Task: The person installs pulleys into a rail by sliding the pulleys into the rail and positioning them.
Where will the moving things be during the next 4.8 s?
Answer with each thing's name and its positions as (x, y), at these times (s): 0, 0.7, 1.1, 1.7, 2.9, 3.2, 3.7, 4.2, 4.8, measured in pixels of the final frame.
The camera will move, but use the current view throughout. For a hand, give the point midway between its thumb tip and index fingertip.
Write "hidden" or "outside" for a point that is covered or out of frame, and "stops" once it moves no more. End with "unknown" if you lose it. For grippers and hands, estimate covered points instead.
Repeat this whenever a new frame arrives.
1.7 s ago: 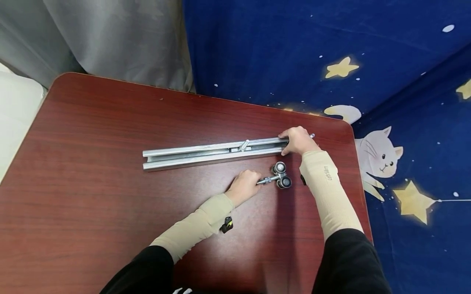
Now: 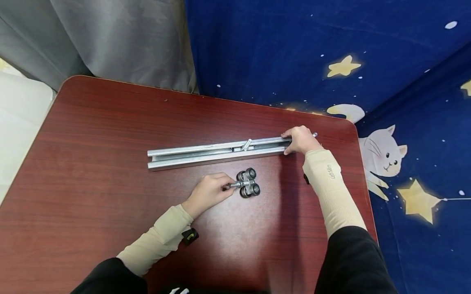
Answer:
four-wheel metal pulley with bolt: (246, 184) (256, 184) (256, 184) (254, 185) (230, 183) (230, 184) (231, 184) (229, 184) (201, 181)
left hand: (230, 187) (259, 178) (258, 178) (256, 178) (226, 184) (227, 184) (226, 183) (221, 181) (192, 180)

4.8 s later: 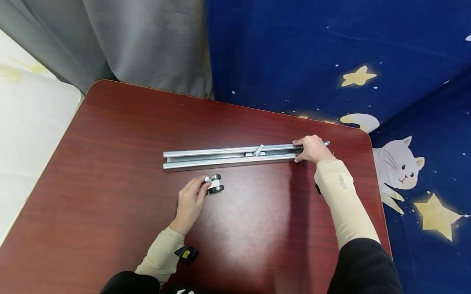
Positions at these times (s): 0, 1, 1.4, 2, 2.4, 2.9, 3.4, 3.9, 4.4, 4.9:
four-wheel metal pulley with bolt: (213, 184) (156, 177) (148, 174) (145, 166) (149, 162) (155, 161) (161, 160) (166, 159) (170, 158) (177, 158)
left hand: (205, 182) (142, 173) (132, 168) (130, 160) (135, 156) (143, 156) (150, 155) (155, 154) (161, 153) (168, 153)

